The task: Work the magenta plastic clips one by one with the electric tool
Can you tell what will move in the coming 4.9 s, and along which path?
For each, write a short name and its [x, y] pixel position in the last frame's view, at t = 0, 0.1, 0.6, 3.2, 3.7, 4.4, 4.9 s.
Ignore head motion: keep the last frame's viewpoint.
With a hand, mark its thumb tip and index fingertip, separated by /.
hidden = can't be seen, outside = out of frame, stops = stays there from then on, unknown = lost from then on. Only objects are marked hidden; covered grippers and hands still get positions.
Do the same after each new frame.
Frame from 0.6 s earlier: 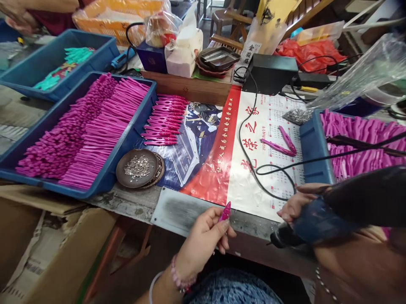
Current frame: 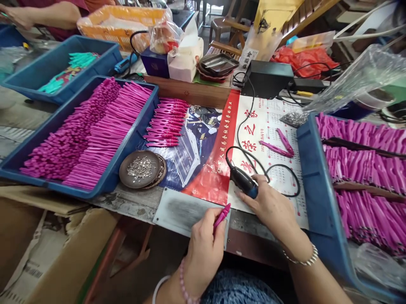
magenta plastic clip: [221, 219] [222, 218] [222, 219] hidden [248, 252] [242, 248] [236, 243]
right hand: [240, 190]/[254, 176] [239, 189]/[252, 173] [233, 222]/[230, 222] unknown

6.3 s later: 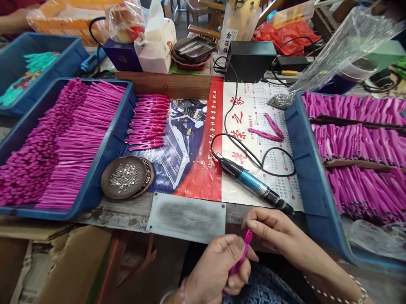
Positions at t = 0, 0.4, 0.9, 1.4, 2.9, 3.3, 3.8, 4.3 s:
magenta plastic clip: [240, 258] [244, 258] [245, 271] [241, 273] [218, 258] [220, 256] [225, 256] [227, 259]
left hand: [243, 236]/[252, 257] [245, 238]/[255, 258] [249, 243]/[256, 268] [243, 244]/[251, 260] [219, 235]/[231, 248] [222, 233]/[230, 244] [226, 234]/[228, 242] [229, 246]/[229, 250]
right hand: [248, 221]/[252, 234] [251, 222]/[255, 234] [248, 241]/[250, 256] [248, 233]/[251, 250] [237, 206]/[237, 213] [253, 223]/[260, 228] [238, 245]/[233, 252] [235, 247]/[243, 261]

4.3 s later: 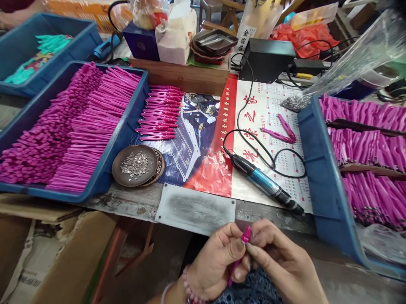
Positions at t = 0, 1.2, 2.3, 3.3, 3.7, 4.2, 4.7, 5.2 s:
magenta plastic clip: [240, 252] [238, 239] [232, 239] [241, 252] [244, 256] [244, 252] [237, 234] [242, 236]
left hand: [242, 239]/[240, 244] [241, 220]/[242, 226] [233, 214]/[240, 229] [245, 232]/[249, 241] [249, 240]/[252, 246] [249, 237]/[251, 242] [238, 213]/[240, 225] [242, 214]/[251, 226]
right hand: [250, 241]/[258, 255] [246, 222]/[244, 223] [248, 222]/[250, 218] [249, 241]/[245, 224] [250, 251]/[246, 238] [255, 251]/[249, 240] [246, 221]/[250, 227] [251, 207]/[251, 210]

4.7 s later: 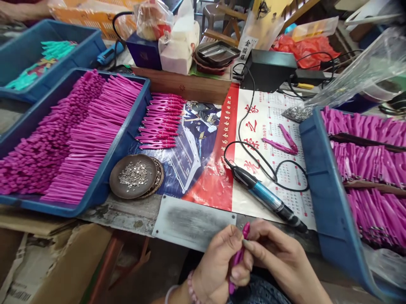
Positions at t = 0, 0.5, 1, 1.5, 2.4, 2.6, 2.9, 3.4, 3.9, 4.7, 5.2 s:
magenta plastic clip: [239, 255] [244, 258] [244, 255] [243, 253] [244, 261] [244, 261] [243, 261] [245, 270] [242, 266] [224, 256] [234, 260]
left hand: [240, 231]/[242, 244] [244, 232]/[253, 247] [244, 233]/[251, 242] [242, 231]/[245, 242] [243, 238]/[247, 248] [243, 239]/[245, 248] [243, 239]/[245, 249] [246, 248]/[247, 257] [242, 242]/[255, 247] [224, 233]/[238, 243] [235, 236]/[240, 246]
right hand: [249, 242]/[253, 248] [254, 226]/[254, 229] [250, 219]/[252, 225] [267, 247]/[263, 252] [266, 255]/[261, 258] [267, 254]/[260, 259] [264, 252]/[257, 256] [255, 258]/[263, 264] [251, 247]/[244, 242] [263, 232]/[271, 244] [254, 255]/[250, 264]

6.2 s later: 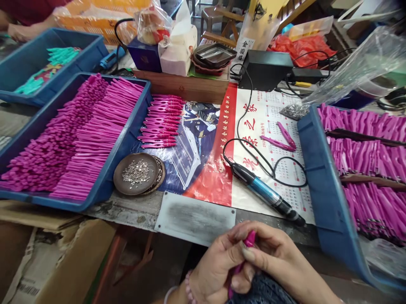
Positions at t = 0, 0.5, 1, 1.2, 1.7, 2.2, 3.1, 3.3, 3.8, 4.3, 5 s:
blue and black electric screwdriver: [266, 193] [266, 193] [266, 193] [266, 193] [266, 193] [266, 193] [266, 193] [266, 193] [266, 193] [266, 193] [384, 220]
magenta plastic clip: [242, 258] [237, 244] [236, 245] [239, 246] [243, 252] [246, 260] [239, 254] [241, 256] [240, 254] [236, 255] [223, 190]
left hand: [249, 244]/[249, 249] [237, 222]/[242, 231] [235, 223]/[239, 234] [239, 230]/[239, 238] [242, 238]/[242, 241] [252, 254]/[260, 251] [245, 245]/[249, 248] [246, 249]/[251, 250] [246, 238]/[250, 239] [238, 230]/[250, 234] [235, 191]/[234, 194]
right hand: [245, 249]/[237, 235] [248, 226]/[244, 228] [248, 239]/[250, 247] [248, 237]/[253, 249] [251, 242]/[264, 258] [252, 272]/[246, 243] [246, 261]/[239, 239] [251, 264]/[243, 243] [243, 240]/[240, 236] [254, 212]/[249, 211] [353, 224]/[332, 197]

